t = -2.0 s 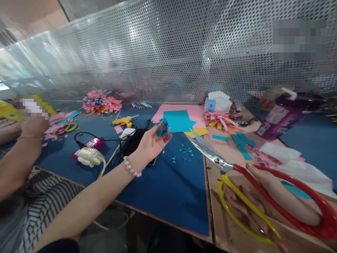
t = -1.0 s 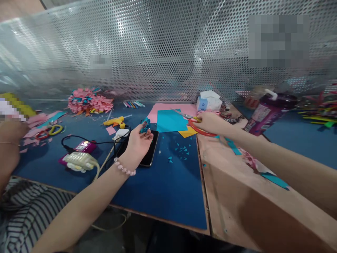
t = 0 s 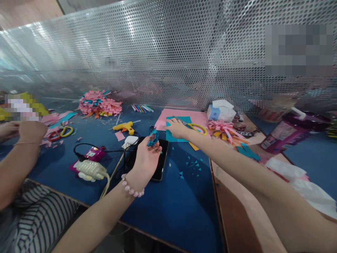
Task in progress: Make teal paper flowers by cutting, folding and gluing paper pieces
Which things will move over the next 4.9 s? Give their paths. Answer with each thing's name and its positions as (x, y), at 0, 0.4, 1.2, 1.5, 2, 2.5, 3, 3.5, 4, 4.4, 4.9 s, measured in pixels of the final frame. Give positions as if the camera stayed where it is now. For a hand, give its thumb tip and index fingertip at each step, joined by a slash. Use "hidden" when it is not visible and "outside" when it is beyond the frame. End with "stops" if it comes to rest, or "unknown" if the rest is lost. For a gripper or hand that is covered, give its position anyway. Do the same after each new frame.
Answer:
tiny teal paper scraps: (192, 167) (192, 167) (192, 167) (192, 167) (192, 167) (192, 167) (198, 169) (220, 176) (253, 186) stops
right hand: (171, 130)/(164, 128) (173, 135)/(164, 134) (191, 150)/(177, 153) (185, 152)/(170, 147) (182, 149)/(174, 146) (190, 164)/(174, 157) (178, 193)/(171, 175) (184, 167)/(179, 156) (195, 186)/(187, 167) (226, 182)/(226, 164) (213, 172)/(217, 156)

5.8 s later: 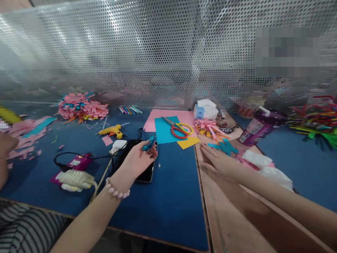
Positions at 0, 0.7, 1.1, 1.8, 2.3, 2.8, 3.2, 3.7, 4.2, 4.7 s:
red and yellow scissors: (176, 128) (176, 128) (176, 128) (176, 128) (176, 128) (179, 121) stops
teal paper flower: (150, 144) (158, 151) (165, 158) (165, 159) (166, 167) (164, 161) (164, 157) (173, 176) (168, 165) (169, 169)
small teal paper rectangle: hidden hidden hidden hidden hidden hidden (181, 139) (173, 182) (172, 177) (173, 177)
left hand: (151, 142)/(151, 142) (160, 145)/(158, 145) (167, 151)/(165, 148) (165, 152)/(165, 152) (169, 159)/(168, 155) (166, 156)/(165, 148) (165, 154)/(163, 146) (172, 167)/(171, 162) (166, 157)/(164, 153) (174, 178)/(174, 164)
right hand: (201, 164)/(201, 148) (207, 154)/(205, 146) (171, 152)/(172, 153) (173, 153)/(174, 159) (179, 137)/(176, 133) (183, 127)/(180, 125) (177, 148)/(177, 140) (186, 192)/(181, 191) (173, 186)/(174, 165) (174, 185)/(175, 161)

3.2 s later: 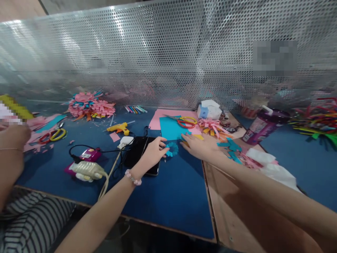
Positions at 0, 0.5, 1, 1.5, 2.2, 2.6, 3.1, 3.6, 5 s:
teal paper flower: (172, 148) (182, 164) (176, 156) (178, 157) (179, 155) stops
small teal paper rectangle: (185, 136) (180, 173) (178, 171) (179, 170) (181, 172) (181, 171) (183, 164) (184, 159) (186, 161)
left hand: (171, 149)/(168, 142) (178, 161)/(176, 156) (172, 152)/(170, 149) (180, 170)/(179, 158) (178, 181)/(183, 161) (179, 180)/(184, 160) (182, 170)/(181, 163) (181, 160)/(178, 159) (183, 156)/(182, 157)
right hand: (182, 145)/(182, 137) (192, 183)/(187, 182) (179, 179)/(180, 160) (180, 177)/(180, 156) (183, 178)/(183, 159) (182, 182)/(183, 162) (185, 168)/(183, 163) (189, 157)/(185, 154) (185, 162)/(185, 162)

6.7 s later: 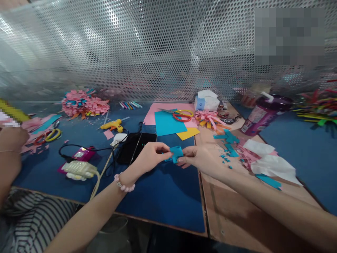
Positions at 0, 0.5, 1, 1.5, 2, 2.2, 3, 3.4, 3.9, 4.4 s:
small teal paper rectangle: (176, 154) (179, 159) (178, 162) (180, 162) (178, 156) (179, 155) (173, 153) (174, 150) (167, 145) (164, 140)
left hand: (173, 155)/(172, 155) (175, 160)/(173, 161) (175, 161)/(173, 163) (176, 161)/(174, 162) (177, 157)/(173, 160) (178, 156)/(173, 158) (178, 155)/(171, 151) (175, 155)/(168, 146) (165, 144)/(166, 144) (161, 139)/(164, 137)
right hand: (176, 160)/(177, 159) (176, 160)/(178, 162) (177, 157)/(177, 157) (179, 153)/(179, 157) (182, 149)/(182, 154) (183, 147)/(185, 149) (180, 157)/(176, 142) (182, 148)/(177, 141) (181, 118)/(180, 118) (178, 115)/(180, 112)

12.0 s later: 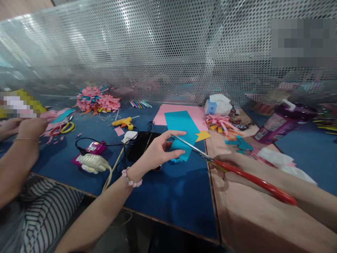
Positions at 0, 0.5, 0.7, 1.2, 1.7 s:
right hand: (205, 149)/(207, 152) (210, 154)/(216, 156) (215, 162)/(221, 163) (212, 159)/(215, 160) (214, 157)/(214, 158)

